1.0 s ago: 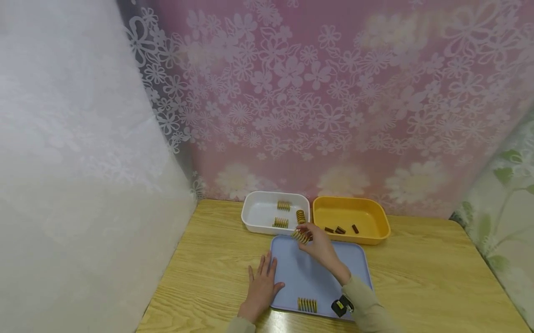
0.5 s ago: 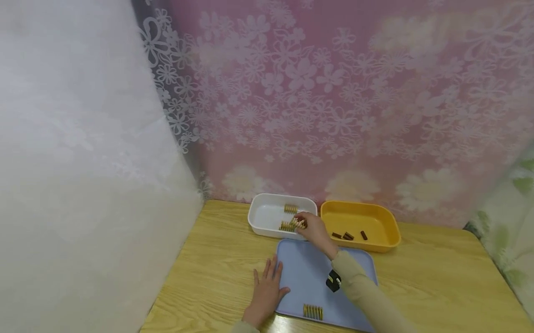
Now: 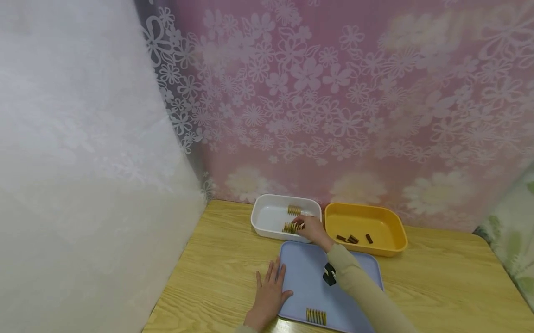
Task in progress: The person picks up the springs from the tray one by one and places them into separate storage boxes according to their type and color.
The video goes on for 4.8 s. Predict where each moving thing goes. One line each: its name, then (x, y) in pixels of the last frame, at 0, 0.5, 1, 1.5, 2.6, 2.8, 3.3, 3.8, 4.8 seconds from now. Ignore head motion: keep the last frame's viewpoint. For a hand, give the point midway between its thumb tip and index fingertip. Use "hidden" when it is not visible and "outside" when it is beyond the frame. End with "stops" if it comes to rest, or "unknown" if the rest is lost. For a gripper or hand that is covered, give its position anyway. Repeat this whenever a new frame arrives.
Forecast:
large gold spring: (316, 316) (316, 316) (316, 316) (316, 316) (317, 314) (317, 305) (316, 294) (321, 276) (312, 239)
right hand: (301, 226) (300, 227) (304, 221) (313, 249) (318, 314) (318, 307) (316, 296) (322, 276) (311, 240)

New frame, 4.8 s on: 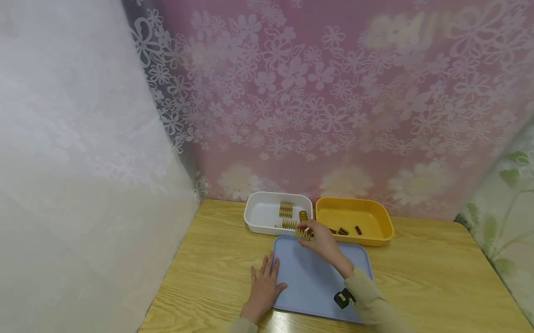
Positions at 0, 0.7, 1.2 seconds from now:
large gold spring: (304, 233) (276, 218) (275, 219)
right hand: (302, 234) (277, 217) (276, 218)

